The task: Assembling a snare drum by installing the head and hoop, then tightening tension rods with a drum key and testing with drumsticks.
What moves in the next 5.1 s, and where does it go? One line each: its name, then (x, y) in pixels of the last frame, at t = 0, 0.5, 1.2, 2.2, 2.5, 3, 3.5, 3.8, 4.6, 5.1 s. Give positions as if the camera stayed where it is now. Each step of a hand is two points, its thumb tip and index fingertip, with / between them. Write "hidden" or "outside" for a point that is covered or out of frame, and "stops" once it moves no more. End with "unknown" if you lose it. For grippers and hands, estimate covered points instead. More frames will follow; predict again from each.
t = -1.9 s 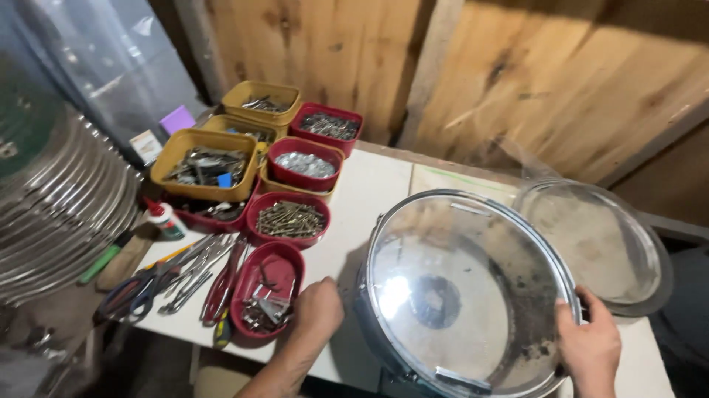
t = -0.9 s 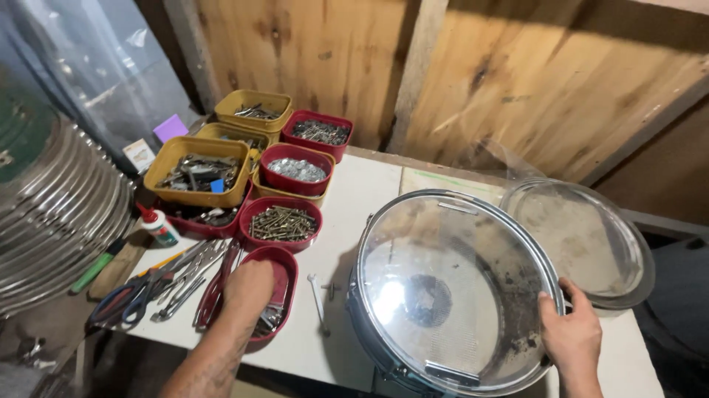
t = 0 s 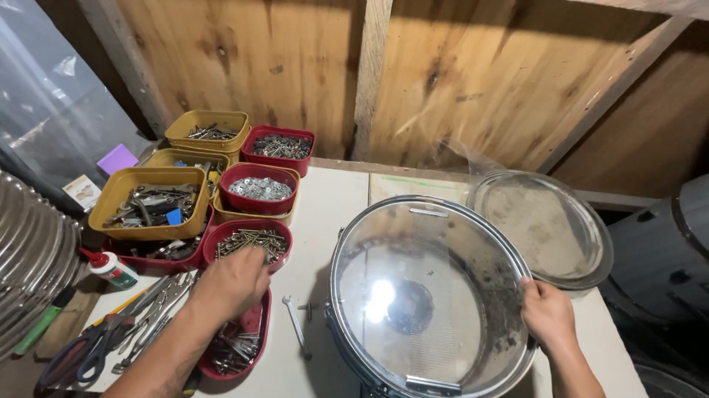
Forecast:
snare drum with clear head and chrome hoop: (430, 298) (443, 310) (439, 320) (425, 303) (420, 298) (415, 299) (414, 298) (413, 298) (410, 292) (411, 292)
dark L-shaped hex key: hidden hidden (389, 207) hidden hidden (370, 195) (368, 196) (370, 196) hidden hidden
left hand: (265, 268)/(257, 271) (375, 209)/(380, 203) (377, 212)/(377, 209) (365, 203)/(374, 198) (356, 201)/(367, 198) (356, 200)/(370, 199) (346, 206)/(363, 204) (349, 199)/(356, 200) (429, 357)/(432, 355) (442, 351)/(433, 324)
right hand: (528, 277)/(524, 303) (565, 316)/(561, 319) (567, 329)/(565, 323) (532, 284)/(527, 304) (516, 269)/(525, 295) (504, 265)/(508, 287) (497, 265)/(504, 258) (490, 267)/(508, 249) (340, 202)/(374, 200) (340, 194)/(370, 196)

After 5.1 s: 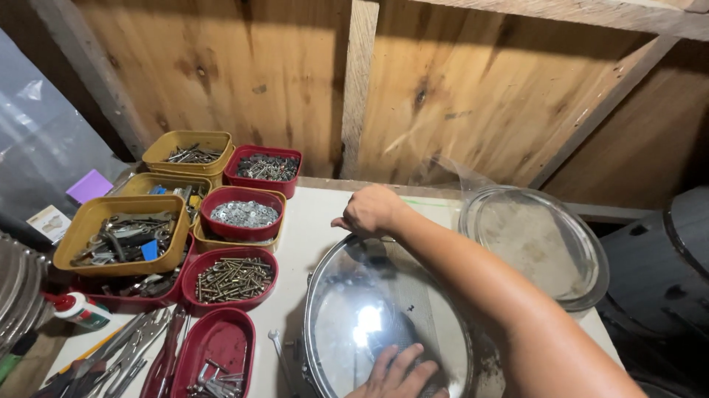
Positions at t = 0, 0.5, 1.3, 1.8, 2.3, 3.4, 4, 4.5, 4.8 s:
dark L-shaped hex key: hidden (356, 208) (361, 223) (369, 219) (372, 220) hidden hidden (378, 236) (375, 237)
left hand: (442, 392)/(432, 362) (441, 393)/(446, 372) (442, 392)/(437, 359) (447, 395)/(439, 358) (446, 396)/(435, 358) outside/(439, 392) outside outside outside
right hand: (331, 222)/(362, 223) (356, 217)/(347, 194) (357, 235)/(352, 216) (376, 230)/(360, 210) (366, 234)/(375, 215) (364, 228)/(395, 227) (371, 220)/(395, 229) (365, 221)/(388, 228) (386, 247)/(374, 223)

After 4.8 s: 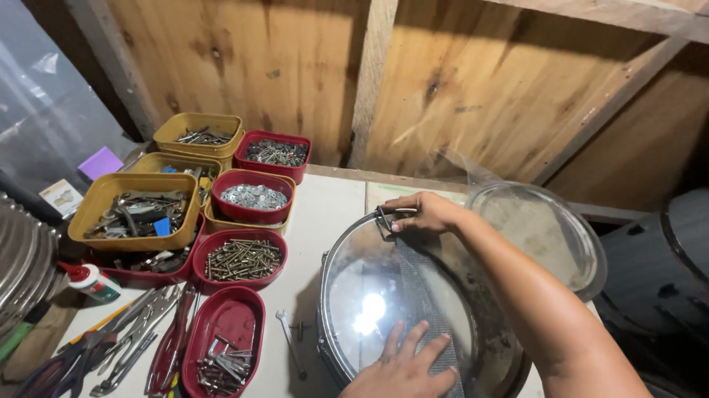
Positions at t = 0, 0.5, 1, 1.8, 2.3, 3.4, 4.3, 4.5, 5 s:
dark L-shaped hex key: (383, 221) (378, 225) (377, 209) (226, 331) stops
small T-shaped drum key: (300, 328) (300, 328) (300, 328) (300, 328) hidden hidden hidden hidden (458, 201)
left hand: (438, 393)/(448, 376) (433, 380)/(450, 372) (436, 393)/(449, 376) outside/(443, 388) (291, 323)/(293, 320) (425, 203)/(424, 197) (460, 207)/(453, 205) (461, 201)/(455, 205) (466, 202)/(444, 200)
right hand: (394, 230)/(383, 207) (385, 229)/(373, 207) (361, 217)/(374, 206) (247, 302)/(255, 296) (507, 214)/(510, 204) (444, 218)/(436, 206) (451, 220)/(444, 212) (457, 220)/(449, 193) (455, 216)/(450, 189)

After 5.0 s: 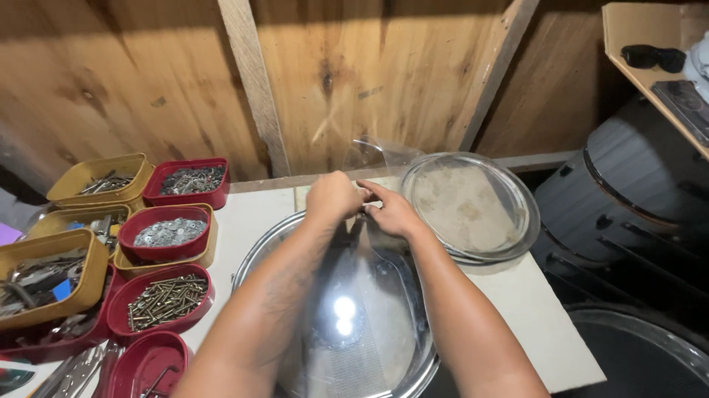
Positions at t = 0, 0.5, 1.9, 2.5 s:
silver combination wrench: hidden (231, 393) (338, 200) (330, 187)
left hand: (365, 192)/(348, 194) (210, 344)/(218, 344) (321, 181)/(324, 187) (320, 178)/(325, 180)
right hand: (366, 207)/(356, 180) (370, 207)/(355, 188) (368, 208)/(353, 186) (359, 174)/(360, 168)

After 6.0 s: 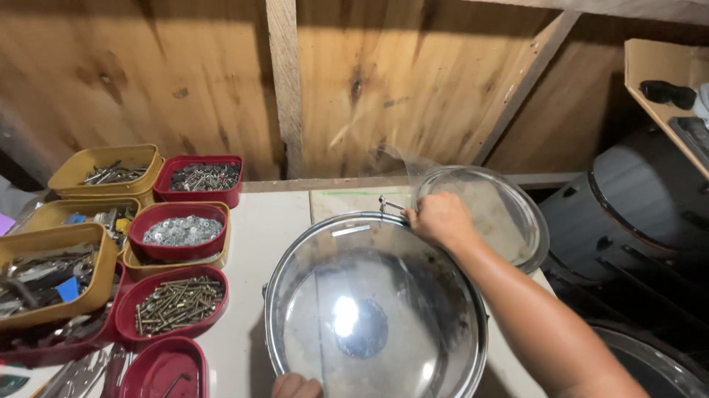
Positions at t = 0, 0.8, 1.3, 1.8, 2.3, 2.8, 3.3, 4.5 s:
snare drum with clear head and chrome hoop: hidden (372, 318) (370, 320) (371, 321) (367, 318) (353, 316) (353, 317) hidden
silver combination wrench: (404, 209) (382, 216) (373, 209) (412, 193) (410, 162) (458, 238) (471, 225) (465, 270)
small T-shaped drum key: (382, 203) (378, 206) (379, 204) (378, 204) (414, 171) (444, 241) (449, 243) (451, 244)
right hand: (404, 211)/(426, 218) (371, 228)/(388, 208) (361, 220)/(378, 207) (405, 202)/(402, 204) (413, 179)/(408, 180) (459, 242)/(440, 237) (461, 246)/(458, 218) (479, 309)/(463, 282)

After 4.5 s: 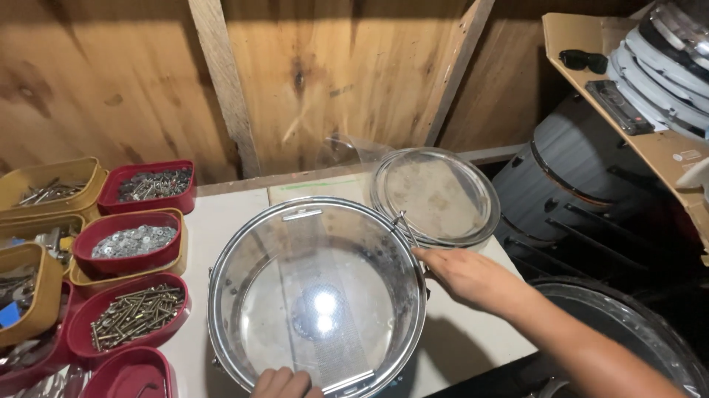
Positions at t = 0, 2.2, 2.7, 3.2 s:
silver combination wrench: (413, 240) (405, 205) (414, 215) (423, 221)
right hand: (429, 274)/(413, 252) (412, 174)/(409, 176) (441, 192)/(436, 194) (445, 216)/(447, 218)

